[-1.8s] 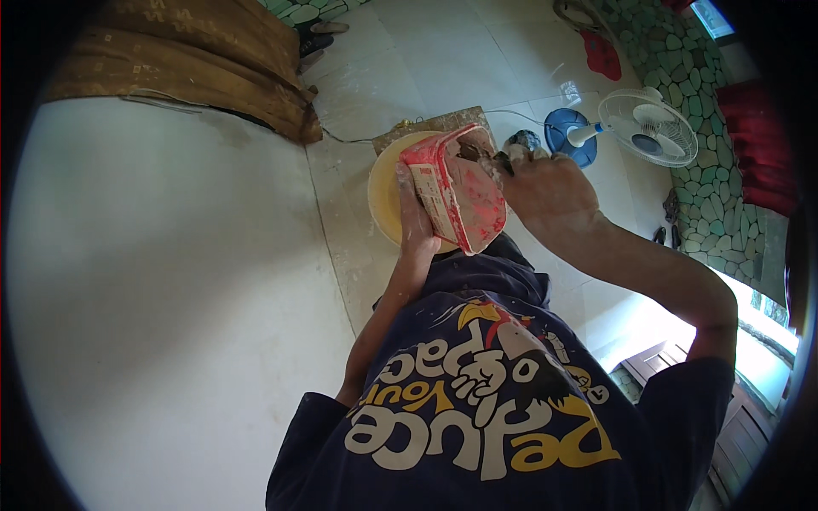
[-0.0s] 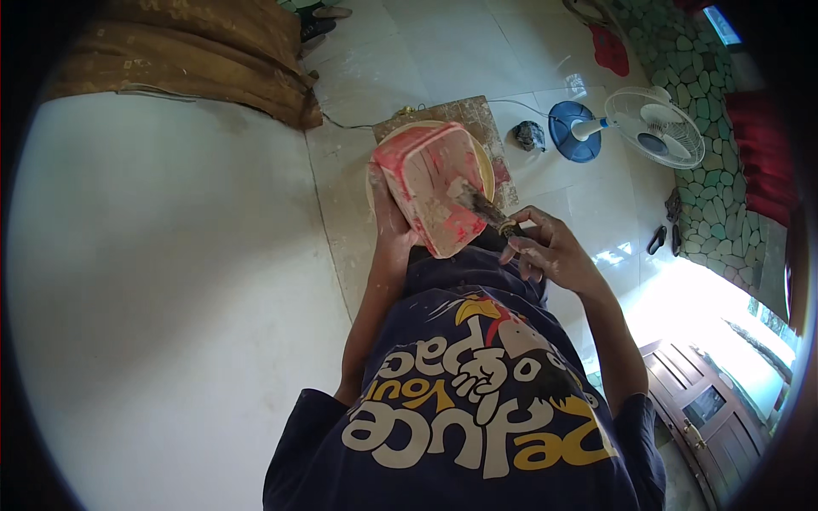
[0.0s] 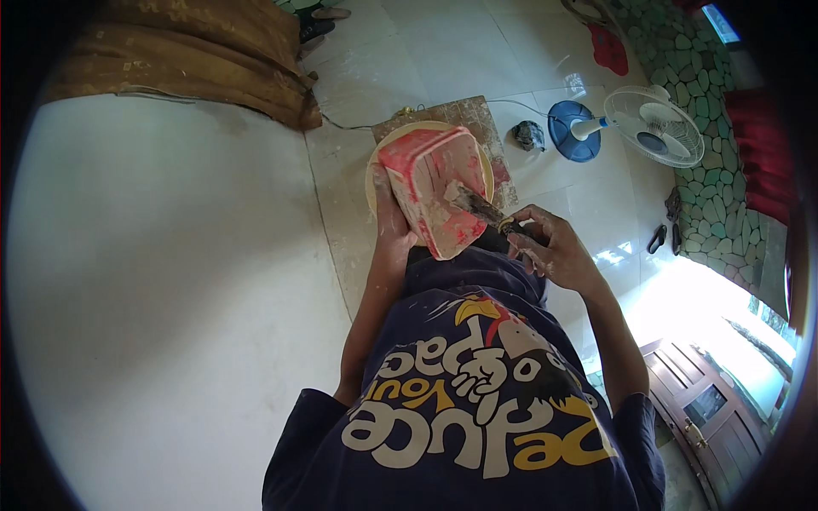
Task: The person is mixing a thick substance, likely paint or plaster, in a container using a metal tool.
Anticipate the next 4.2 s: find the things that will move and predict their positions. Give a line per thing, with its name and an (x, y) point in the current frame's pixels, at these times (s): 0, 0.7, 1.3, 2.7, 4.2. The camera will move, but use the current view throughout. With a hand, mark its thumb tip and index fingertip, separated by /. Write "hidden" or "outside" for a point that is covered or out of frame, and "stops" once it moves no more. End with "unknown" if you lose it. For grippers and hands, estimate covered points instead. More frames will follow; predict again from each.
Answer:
red plastic tub: (435, 189) (398, 188) (393, 187) (425, 188) (429, 191)
metal putty knife with black handle: (501, 222) (521, 225) (523, 212) (485, 218) (483, 226)
left hand: (364, 170)/(404, 144) (334, 174)/(371, 148) (333, 174)/(366, 153) (363, 170)/(399, 153) (359, 172)/(401, 146)
right hand: (511, 240)/(508, 222) (531, 247)/(530, 227) (539, 233)/(530, 215) (515, 249)/(488, 221) (513, 249)/(489, 216)

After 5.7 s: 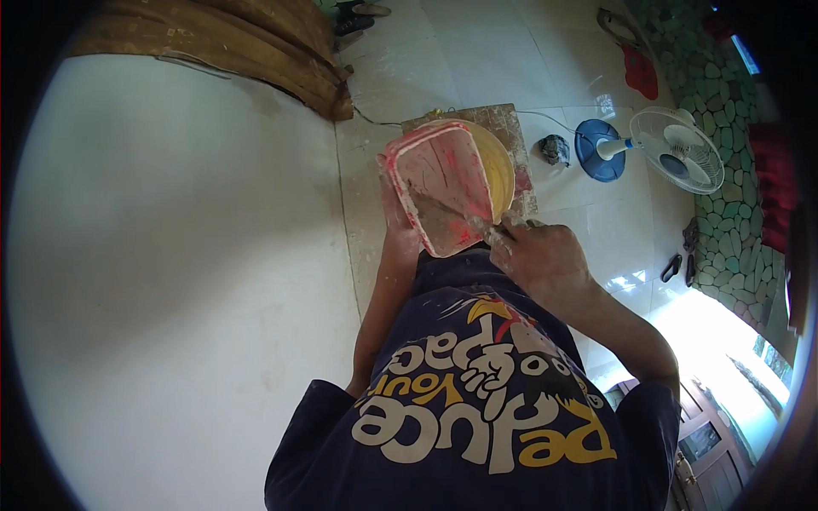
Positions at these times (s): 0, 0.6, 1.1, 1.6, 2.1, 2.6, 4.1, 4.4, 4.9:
red plastic tub: (440, 188) (445, 187) (452, 196) (466, 204) (443, 196) (449, 185) (413, 182) (422, 180) (410, 161)
metal putty knife with black handle: (473, 222) (478, 223) (474, 207) (489, 219) (474, 237) (473, 238) (499, 223) (470, 235) (475, 217)
left hand: (375, 166)/(418, 144) (382, 161)/(420, 140) (399, 166)/(436, 146) (411, 164)/(449, 148) (432, 152)/(484, 154) (381, 210)/(427, 199) (383, 158)/(399, 128) (389, 157)/(421, 117) (378, 139)/(409, 105)
right hand: (501, 252)/(485, 223) (505, 247)/(487, 217) (495, 235)/(489, 203) (512, 246)/(503, 215) (490, 263)/(480, 223) (478, 269)/(474, 239) (517, 248)/(506, 222) (488, 265)/(478, 243) (480, 251)/(477, 210)

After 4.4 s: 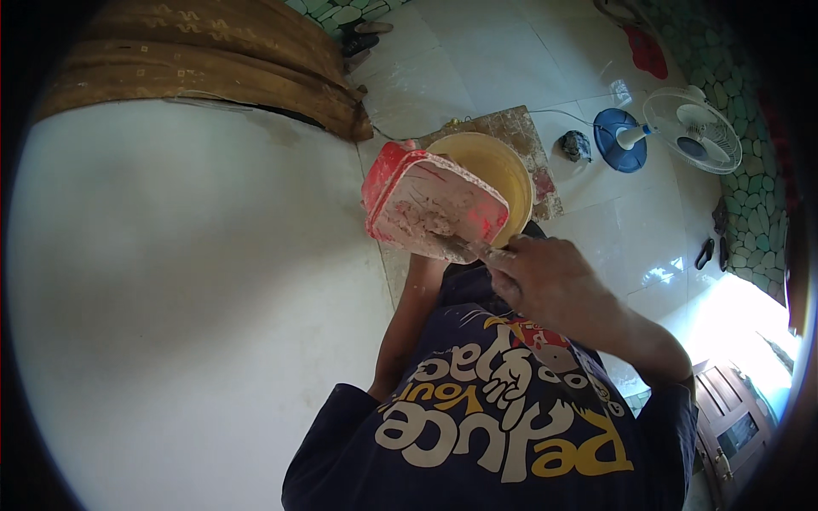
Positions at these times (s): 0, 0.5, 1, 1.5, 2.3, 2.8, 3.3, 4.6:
red plastic tub: (432, 202) (420, 184) (424, 192) (413, 196) (419, 188) (428, 191) (440, 196) (441, 196)
metal putty knife with black handle: (482, 252) (487, 232) (483, 215) (516, 233) (506, 231) (489, 240) (493, 232) (499, 238)
left hand: (398, 183)/(423, 141) (387, 166)/(412, 129) (382, 180)/(408, 146) (356, 195)/(382, 165) (351, 203)/(380, 166) (357, 202)/(389, 162) (364, 195)/(403, 160) (367, 191)/(406, 155)
right hand: (502, 280)/(491, 258) (494, 265)/(489, 226) (501, 235)/(493, 213) (535, 240)/(534, 250) (517, 253)/(518, 223) (505, 263)/(501, 234) (509, 260)/(506, 231) (526, 258)/(510, 225)

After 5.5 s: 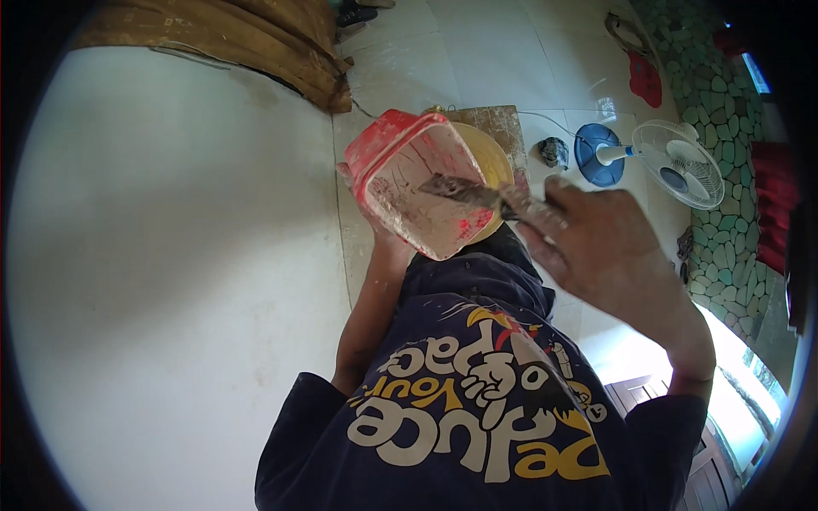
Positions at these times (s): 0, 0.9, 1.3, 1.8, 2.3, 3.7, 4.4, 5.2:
red plastic tub: (418, 181) (472, 162) (488, 165) (500, 155) (496, 154) (489, 169) (488, 176) (501, 180)
metal putty knife with black handle: (498, 202) (565, 218) (555, 212) (586, 186) (547, 189) (557, 225) (551, 222) (542, 232)
left hand: (340, 164)/(393, 129) (392, 142)/(436, 119) (410, 153)/(456, 113) (428, 136)/(467, 103) (419, 133)/(458, 102) (421, 149)/(458, 125) (417, 164)/(451, 138) (442, 182)/(471, 141)
right hand: (530, 236)/(529, 207) (590, 250)/(589, 229) (581, 245)/(584, 231) (609, 207)/(605, 180) (573, 220)/(566, 195) (580, 251)/(573, 225) (582, 221)/(554, 219) (558, 257)/(557, 243)

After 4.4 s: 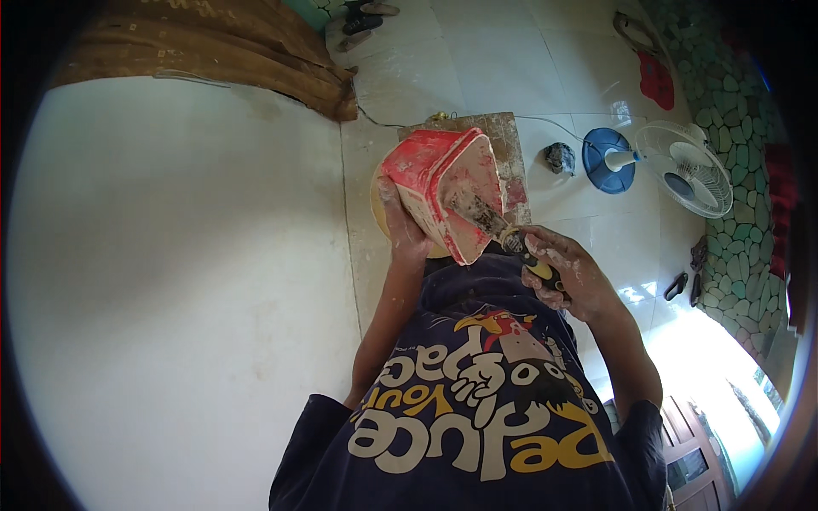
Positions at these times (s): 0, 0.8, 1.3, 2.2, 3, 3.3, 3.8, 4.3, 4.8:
red plastic tub: (445, 190) (447, 196) (446, 195) (444, 196) (439, 197) (426, 194) (441, 194) (446, 199) (434, 191)
metal putty knife with black handle: (507, 236) (500, 247) (502, 236) (512, 249) (494, 244) (507, 242) (487, 236) (500, 217) (490, 217)
left hand: (369, 183)/(409, 154) (382, 203)/(418, 159) (386, 197)/(421, 159) (377, 183)/(416, 156) (369, 189)/(405, 161) (360, 177)/(402, 150) (379, 176)/(412, 152) (382, 189)/(417, 159) (361, 175)/(403, 149)
right hand: (538, 236)/(516, 232) (516, 273)/(518, 258) (518, 257)/(520, 238) (534, 275)/(537, 258) (521, 242)/(504, 240) (538, 242)/(523, 251) (495, 256)/(500, 231) (508, 244)/(510, 220) (500, 240)/(501, 208)

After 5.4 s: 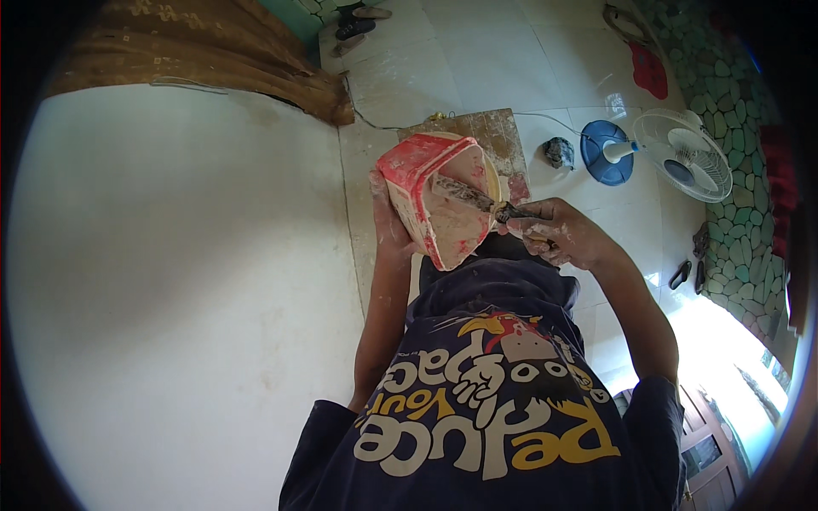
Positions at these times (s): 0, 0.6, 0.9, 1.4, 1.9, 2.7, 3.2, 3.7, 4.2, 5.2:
red plastic tub: (436, 197) (412, 193) (421, 192) (426, 191) (431, 198) (429, 197) (429, 197) (424, 195) (433, 194) (426, 199)
metal putty knife with black handle: (496, 208) (541, 218) (495, 217) (507, 230) (527, 248) (498, 248) (490, 239) (496, 244) (496, 229) (515, 243)
left hand: (361, 176)/(408, 150) (338, 179)/(381, 155) (351, 182)/(383, 158) (354, 179)/(393, 154) (406, 243)/(378, 158) (360, 214)/(399, 161) (351, 186)/(396, 154) (350, 182)/(394, 151) (361, 174)/(402, 152) (356, 187)/(397, 159)
right hand: (515, 228)/(511, 232) (547, 250)/(540, 221) (510, 249)/(505, 209) (523, 256)/(521, 220) (551, 267)/(545, 235) (519, 269)/(521, 250) (510, 259)/(507, 231) (523, 252)/(510, 250) (511, 253)/(511, 226) (529, 262)/(529, 233)

